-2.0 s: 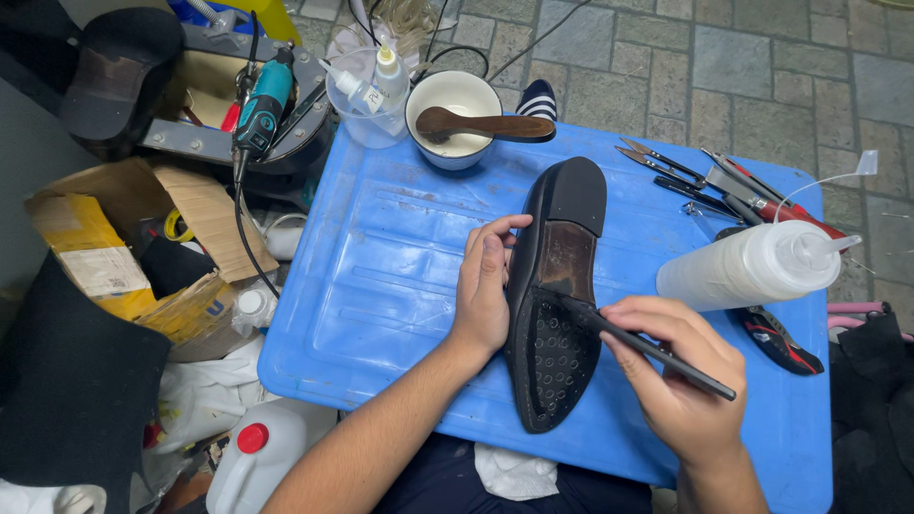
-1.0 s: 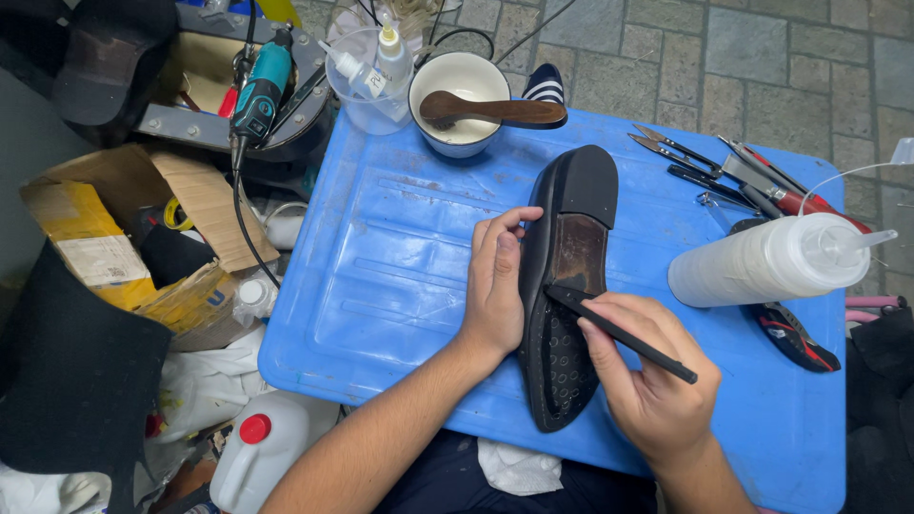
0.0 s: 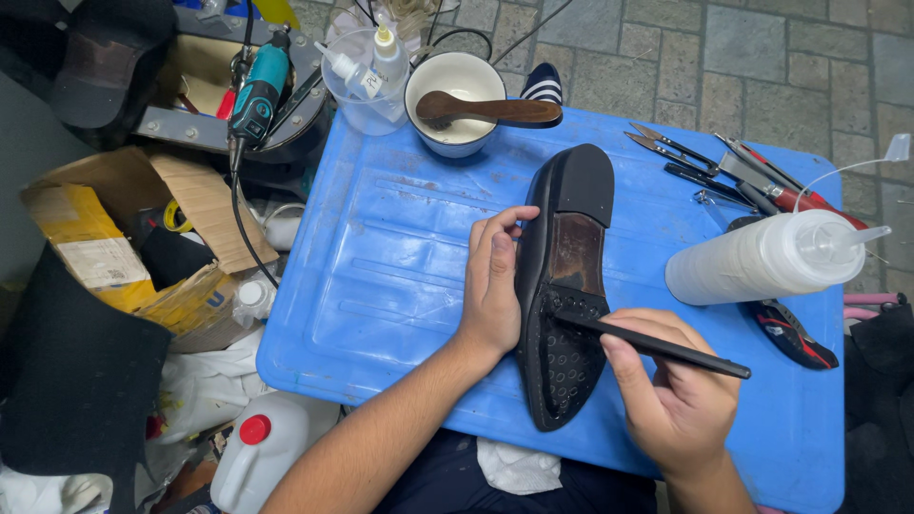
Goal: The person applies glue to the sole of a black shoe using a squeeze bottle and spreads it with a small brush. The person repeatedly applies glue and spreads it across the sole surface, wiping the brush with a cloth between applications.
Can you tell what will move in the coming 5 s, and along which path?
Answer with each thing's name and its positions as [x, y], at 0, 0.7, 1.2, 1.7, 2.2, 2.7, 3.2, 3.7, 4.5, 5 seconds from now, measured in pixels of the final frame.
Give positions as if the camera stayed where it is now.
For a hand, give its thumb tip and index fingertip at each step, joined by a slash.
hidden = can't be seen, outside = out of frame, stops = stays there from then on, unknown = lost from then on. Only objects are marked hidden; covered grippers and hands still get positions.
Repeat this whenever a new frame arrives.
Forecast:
slim black brush: [647, 344] [627, 356] [627, 364] [654, 339] [632, 363] [629, 386] [647, 364] [634, 366] [631, 391] [623, 406]
left hand: [499, 233]/[534, 213] [496, 235]/[533, 212] [494, 235]/[533, 213] [495, 234]/[534, 213] [497, 235]/[534, 213] [495, 234]/[533, 212] [515, 210]/[544, 201] [527, 199]/[552, 195] stops
right hand: [606, 339]/[611, 323] [588, 340]/[596, 324] [590, 349]/[598, 332] [615, 339]/[614, 324] [591, 348]/[599, 329] [584, 368]/[594, 351] [614, 361]/[613, 350] [594, 346]/[602, 333] [587, 366]/[599, 352] [581, 382]/[595, 366]

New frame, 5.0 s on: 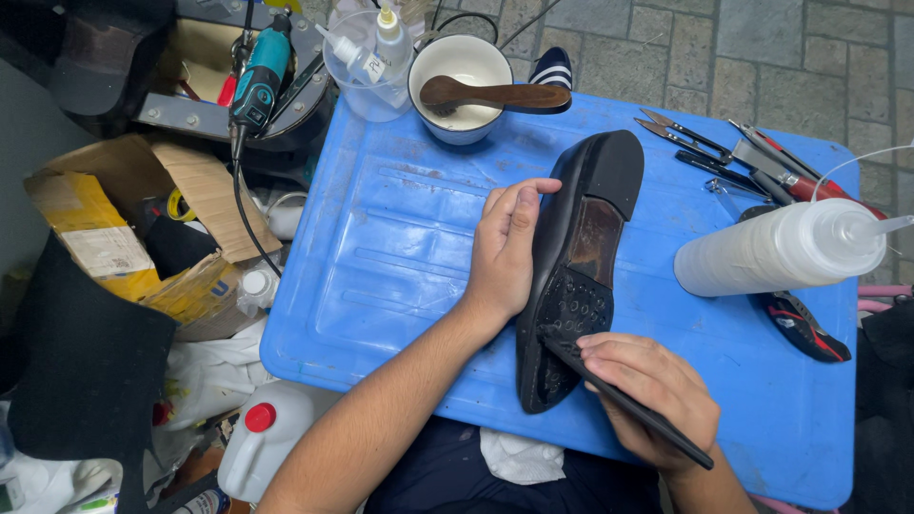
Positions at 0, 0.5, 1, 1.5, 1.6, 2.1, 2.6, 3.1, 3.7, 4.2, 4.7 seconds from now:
black leather shoe with patterned sole: [574, 270] [574, 269] [574, 269] [573, 270] [574, 270] [575, 271] [563, 262] [570, 243] [565, 240] stops
slim black brush: [627, 401] [630, 412] [642, 400] [634, 401] [626, 402] [636, 412] [646, 402] [671, 334] [641, 350] [639, 354] [636, 364]
left hand: [528, 193]/[555, 188] [525, 193]/[555, 188] [524, 192]/[555, 187] [524, 192]/[554, 187] [524, 192]/[554, 187] [505, 229]/[531, 219] [534, 241]/[538, 227] [525, 189]/[550, 190] [518, 186]/[549, 188] [508, 182]/[547, 185] [503, 179]/[546, 184]
right hand: [584, 376]/[599, 360] [583, 384]/[594, 369] [590, 380]/[602, 364] [587, 380]/[597, 363] [585, 380]/[594, 363] [596, 399]/[601, 383] [611, 391]/[613, 377] [633, 321]/[641, 308] [594, 325]/[605, 310] [591, 333]/[602, 317] [587, 336]/[595, 323]

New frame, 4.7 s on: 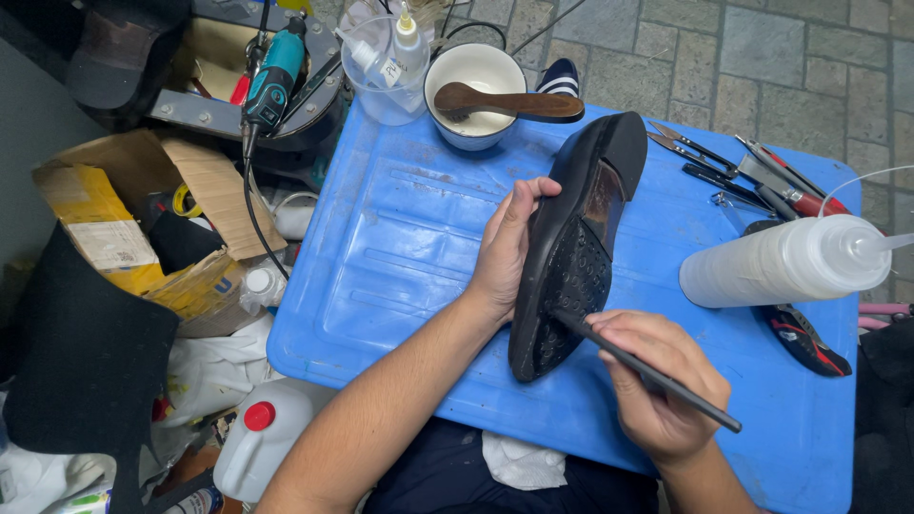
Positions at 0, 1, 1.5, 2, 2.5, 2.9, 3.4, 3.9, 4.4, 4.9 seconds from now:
slim black brush: [646, 370] [642, 346] [624, 400] [627, 372] [634, 362] [618, 402] [625, 409] [628, 413] [645, 383] [656, 370]
left hand: [517, 183]/[558, 190] [517, 185]/[559, 190] [513, 181]/[557, 187] [513, 180]/[556, 184] [518, 182]/[558, 184] [511, 179]/[555, 182] [514, 180]/[554, 182] [515, 179]/[557, 182] [513, 173]/[553, 177] [542, 188]/[561, 147]
right hand: [597, 341]/[606, 327] [594, 320]/[610, 307] [587, 378]/[593, 362] [584, 342]/[597, 328] [587, 335]/[602, 319] [570, 373]/[585, 356] [572, 380]/[583, 362] [584, 389]/[589, 369] [609, 378]/[612, 362] [606, 341]/[618, 326]

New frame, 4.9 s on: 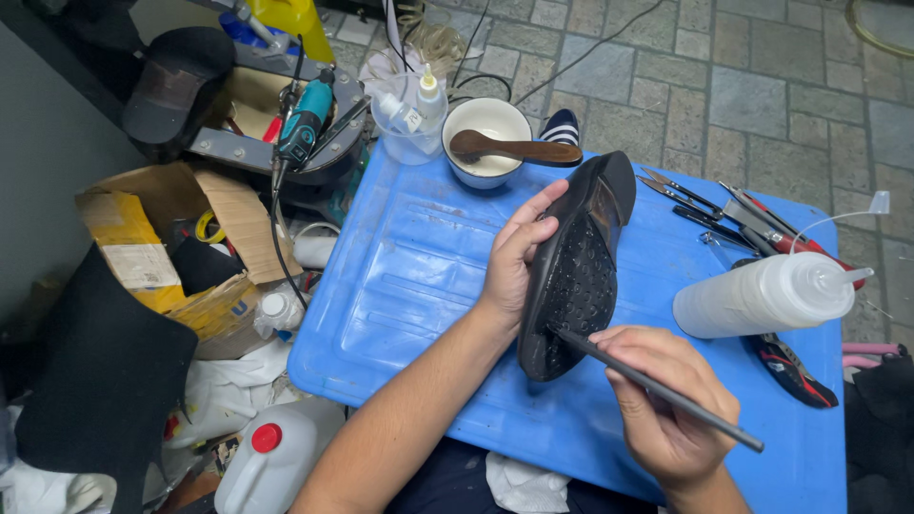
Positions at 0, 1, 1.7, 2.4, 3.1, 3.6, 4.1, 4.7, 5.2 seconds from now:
slim black brush: [656, 387] [623, 411] [613, 436] [659, 382] [642, 382] [654, 385] [640, 378] [654, 388] [649, 395]
right hand: [610, 360]/[621, 345] [579, 380]/[588, 366] [583, 416]/[579, 387] [618, 376]/[621, 359] [611, 381]/[630, 374] [613, 381]/[635, 373] [609, 381]/[630, 371] [617, 385]/[641, 379] [612, 386]/[636, 382]

